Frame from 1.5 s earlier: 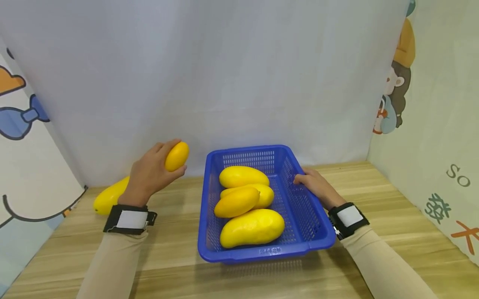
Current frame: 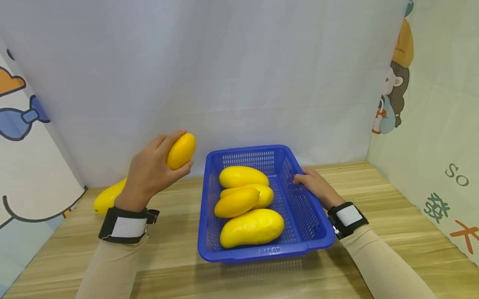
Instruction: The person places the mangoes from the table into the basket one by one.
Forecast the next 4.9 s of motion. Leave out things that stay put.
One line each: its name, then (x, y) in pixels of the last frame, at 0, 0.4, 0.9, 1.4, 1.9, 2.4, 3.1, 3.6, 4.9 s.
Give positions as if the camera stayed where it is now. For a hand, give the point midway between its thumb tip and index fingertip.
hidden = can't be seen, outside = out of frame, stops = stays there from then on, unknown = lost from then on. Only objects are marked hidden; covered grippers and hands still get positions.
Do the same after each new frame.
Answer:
orange-yellow mango: (180, 152) (183, 153) (186, 153) (197, 157) (214, 161) (221, 163) (233, 168) (243, 171) (261, 170)
left hand: (189, 149) (192, 149) (195, 150) (206, 153) (220, 158) (228, 159) (239, 165) (249, 167) (267, 165)

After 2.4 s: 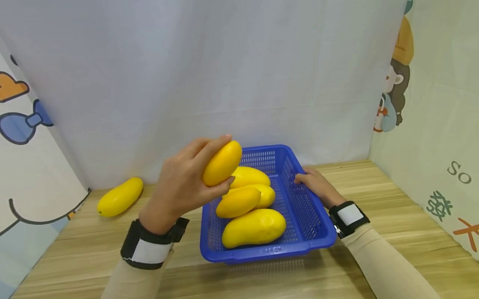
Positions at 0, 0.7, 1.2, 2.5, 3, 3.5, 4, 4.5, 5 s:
orange-yellow mango: (222, 164) (233, 168) (243, 171) (261, 170) (273, 169) (274, 173) (275, 184) (272, 195) (268, 203)
left hand: (228, 160) (239, 166) (249, 167) (267, 165) (277, 164) (279, 168) (281, 179) (278, 191) (273, 199)

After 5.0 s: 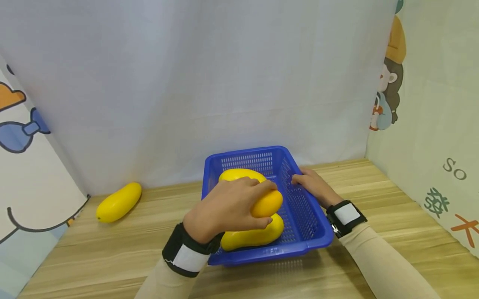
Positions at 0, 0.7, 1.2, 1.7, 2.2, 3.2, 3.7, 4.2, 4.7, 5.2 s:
orange-yellow mango: (263, 204) (257, 220) (253, 231) (252, 234) (253, 235) (252, 238) (250, 237) (249, 237) (245, 238) (245, 238)
left hand: (268, 200) (265, 214) (260, 226) (258, 228) (259, 230) (262, 233) (262, 233) (262, 230) (277, 202) (263, 170)

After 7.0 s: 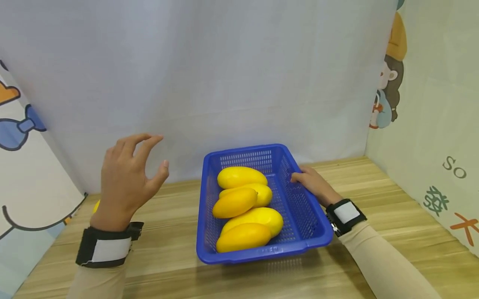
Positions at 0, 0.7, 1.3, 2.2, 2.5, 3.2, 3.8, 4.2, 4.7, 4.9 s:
long bright yellow mango: (98, 207) (98, 207) (98, 207) (98, 207) (98, 207) (98, 207) (98, 207) (98, 207) (117, 187) (120, 193)
left hand: (165, 150) (148, 150) (142, 152) (135, 159) (134, 161) (133, 167) (132, 173) (133, 179) (134, 181) (138, 183)

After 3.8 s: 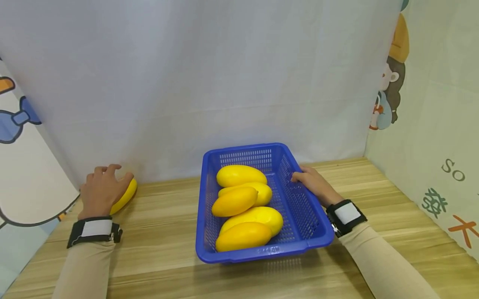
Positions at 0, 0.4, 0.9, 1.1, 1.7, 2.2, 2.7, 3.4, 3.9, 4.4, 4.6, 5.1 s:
long bright yellow mango: (122, 197) (122, 197) (123, 192) (126, 191) (132, 190) (136, 190) (149, 188) (148, 185) (149, 169) (157, 160) (161, 157) (172, 152)
left hand: (129, 169) (131, 176) (132, 178) (136, 180) (142, 182) (143, 185) (154, 185) (153, 183) (154, 168) (162, 159) (165, 157) (175, 152)

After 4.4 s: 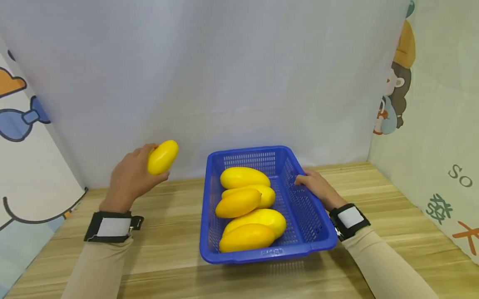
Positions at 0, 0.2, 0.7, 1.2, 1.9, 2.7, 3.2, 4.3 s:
long bright yellow mango: (161, 159) (165, 156) (177, 150) (193, 146) (203, 143) (216, 137) (220, 134) (238, 139)
left hand: (164, 159) (168, 157) (179, 151) (193, 147) (203, 144) (216, 139) (220, 136) (236, 141)

